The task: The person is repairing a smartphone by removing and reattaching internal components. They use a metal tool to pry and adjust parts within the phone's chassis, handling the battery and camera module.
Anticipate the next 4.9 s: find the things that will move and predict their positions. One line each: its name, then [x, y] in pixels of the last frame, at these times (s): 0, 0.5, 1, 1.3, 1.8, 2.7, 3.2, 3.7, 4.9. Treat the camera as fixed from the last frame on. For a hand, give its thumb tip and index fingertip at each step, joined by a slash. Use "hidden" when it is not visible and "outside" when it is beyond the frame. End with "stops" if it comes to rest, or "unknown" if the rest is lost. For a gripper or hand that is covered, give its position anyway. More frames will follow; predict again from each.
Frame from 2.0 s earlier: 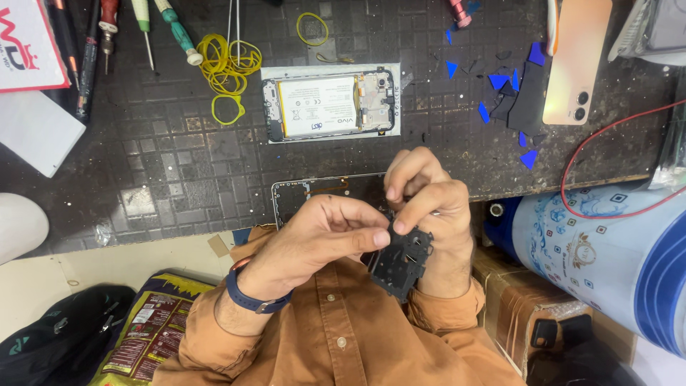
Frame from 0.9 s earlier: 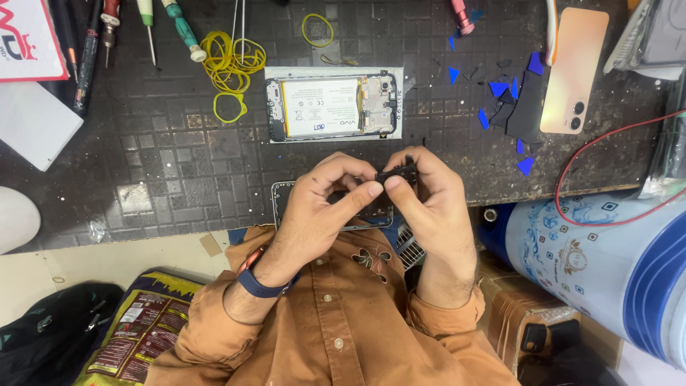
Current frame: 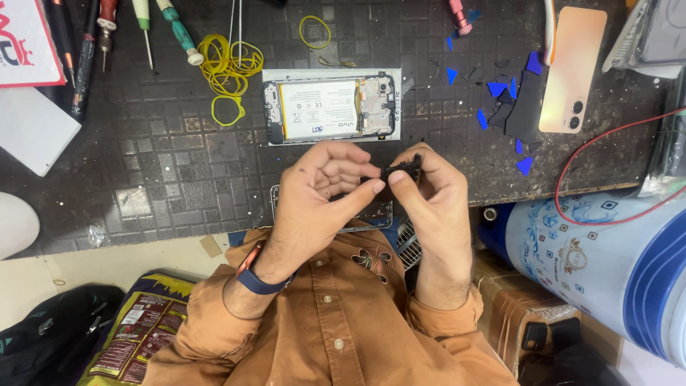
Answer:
black plastic motherboard cover: [399, 172] [394, 154] [388, 143] [374, 115] [376, 106] [377, 105] [376, 105] [410, 87] [421, 76]
metal tweezers: hidden hidden [411, 147] [469, 119] [458, 119] hidden hidden hidden [448, 77]
left hand: [376, 187]/[366, 157] [373, 164]/[362, 137] [369, 140]/[354, 116] [359, 100]/[339, 83] [359, 84]/[330, 74] [359, 83]/[336, 77] [359, 85]/[339, 79] [357, 76]/[351, 61] [367, 97]/[364, 72]
right hand: [392, 175]/[393, 175] [389, 156]/[388, 153] [387, 143]/[390, 130] [448, 107]/[456, 99] [436, 110]/[445, 103] [380, 143]/[389, 74] [385, 139]/[385, 73] [406, 120]/[422, 61] [410, 108]/[437, 53]

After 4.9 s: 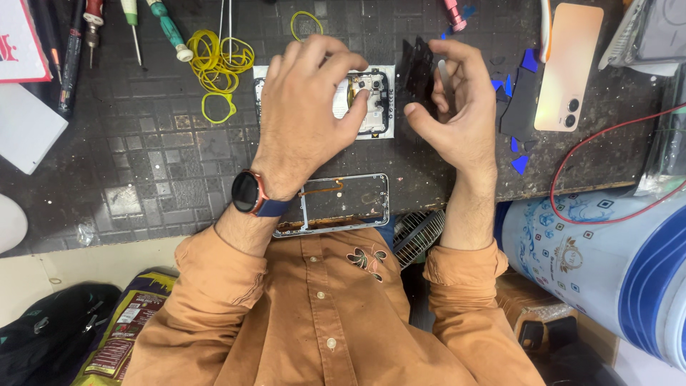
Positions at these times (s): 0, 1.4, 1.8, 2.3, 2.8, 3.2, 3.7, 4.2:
phone midframe with orange flex cable: [330, 205] [330, 205] [330, 205] [330, 205] [330, 205] [350, 206] stops
left hand: [362, 95]/[359, 70] [365, 97]/[366, 86] [351, 99]/[364, 81] [347, 107]/[362, 89] [348, 119]/[358, 86] [367, 128]/[357, 89] [340, 114]/[352, 81] [341, 107]/[357, 87]

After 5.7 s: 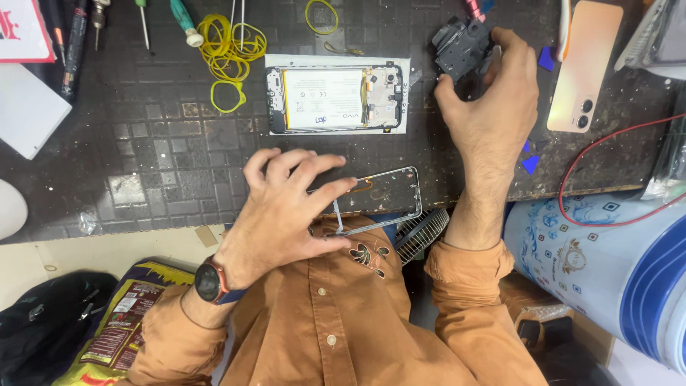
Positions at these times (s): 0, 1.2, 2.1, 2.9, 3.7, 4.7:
black plastic motherboard cover: [462, 49] [446, 48] stops
phone midframe with orange flex cable: [361, 204] [190, 144] [192, 138] stops
metal tweezers: hidden [467, 82] [443, 95] [439, 94] stops
left hand: [346, 245]/[349, 183] [211, 174]/[152, 128] [369, 102]/[372, 75] [369, 104]/[370, 74] [370, 104]/[370, 74] [368, 106]/[365, 69]
right hand: [448, 81]/[494, 37] [503, 85]/[466, 73] [421, 90]/[425, 82] stops

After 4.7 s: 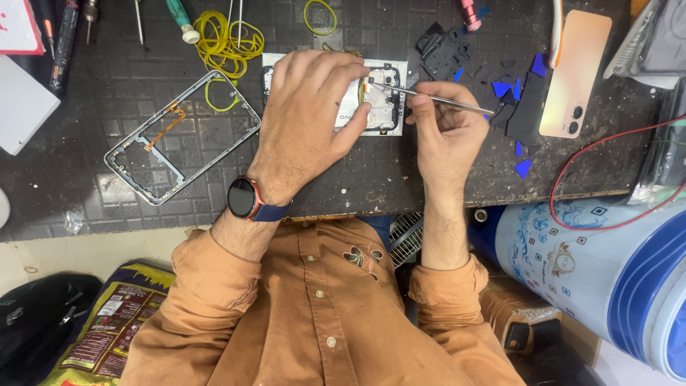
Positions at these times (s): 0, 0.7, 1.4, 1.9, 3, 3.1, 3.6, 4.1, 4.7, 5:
black plastic motherboard cover: [443, 50] [443, 50] [443, 50] [443, 50] [443, 58] [445, 60] [417, 101] [376, 102] stops
metal tweezers: [432, 98] [434, 97] [435, 99] [435, 99] [487, 43] [491, 44] [456, 51] [399, 60] [402, 57] [398, 62]
left hand: [365, 108]/[362, 70] [366, 107]/[365, 76] [366, 107]/[367, 77] [366, 108]/[364, 72] [362, 111]/[357, 74] [361, 111]/[356, 73] [346, 98]/[355, 68] [351, 99]/[353, 68] [355, 107]/[352, 75] [356, 108]/[352, 80]
right hand: [416, 92]/[421, 87] [417, 92]/[422, 86] [417, 93]/[422, 87] [418, 93]/[423, 87] [429, 88]/[475, 55] [433, 90]/[481, 54] [414, 137]/[445, 71] [381, 141]/[389, 72] [382, 138]/[392, 70] [379, 135]/[385, 70]

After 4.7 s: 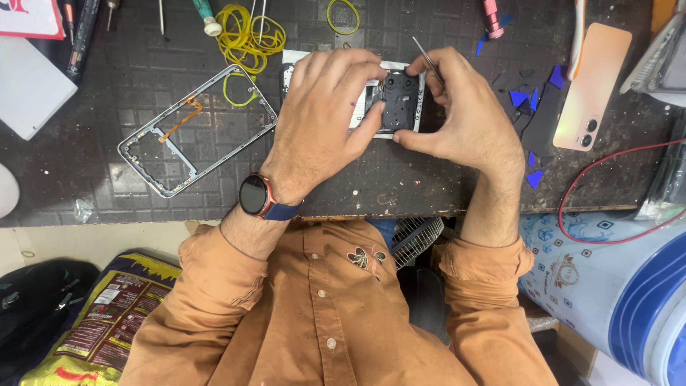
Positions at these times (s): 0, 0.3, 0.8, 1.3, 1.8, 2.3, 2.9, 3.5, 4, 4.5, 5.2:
metal tweezers: [428, 59] [423, 64] [424, 69] [421, 74] [416, 83] [414, 73] [436, 73] [433, 74] [449, 78] [466, 82] [532, 83]
left hand: [377, 108]/[377, 75] [378, 109]/[377, 80] [384, 115]/[379, 83] [386, 114]/[376, 82] [387, 115]/[376, 80] [389, 113]/[387, 92] [388, 111]/[385, 93] [373, 108]/[380, 84] [381, 111]/[388, 92] stops
right hand: [399, 140]/[416, 71] [398, 137]/[409, 71] [402, 137]/[410, 70] [400, 134]/[409, 77] [396, 129]/[414, 85] [395, 124]/[415, 80] [407, 114]/[414, 72] [405, 115]/[413, 72] [406, 112]/[414, 69] [472, 108]/[481, 77] [499, 115]/[526, 100]

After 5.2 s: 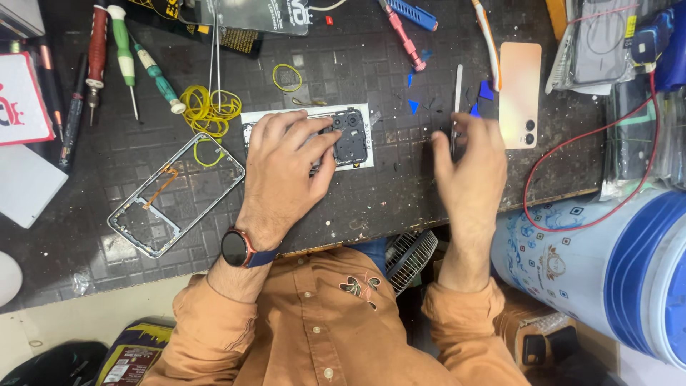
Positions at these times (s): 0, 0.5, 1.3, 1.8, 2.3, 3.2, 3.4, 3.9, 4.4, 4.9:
phone midframe with orange flex cable: [177, 195] [177, 195] [177, 195] [158, 188] [293, 217] [356, 239] [351, 187] [309, 156] [321, 140] [310, 146]
left hand: [329, 152]/[335, 134] [328, 150]/[329, 126] [208, 246]/[87, 182] [173, 244]/[95, 198] [270, 277]/[195, 199] [319, 298]/[214, 206] [293, 243]/[277, 203] [234, 166]/[241, 133] [256, 143]/[259, 113] [285, 195]/[239, 120]
right hand: [438, 136]/[457, 119] [395, 181]/[416, 161] [397, 179]/[416, 163] [407, 183]/[425, 169] [344, 226]/[361, 216] [335, 248]/[335, 238] [326, 242]/[320, 238] [338, 193]/[406, 116] [345, 179]/[388, 94] [337, 180]/[369, 100]

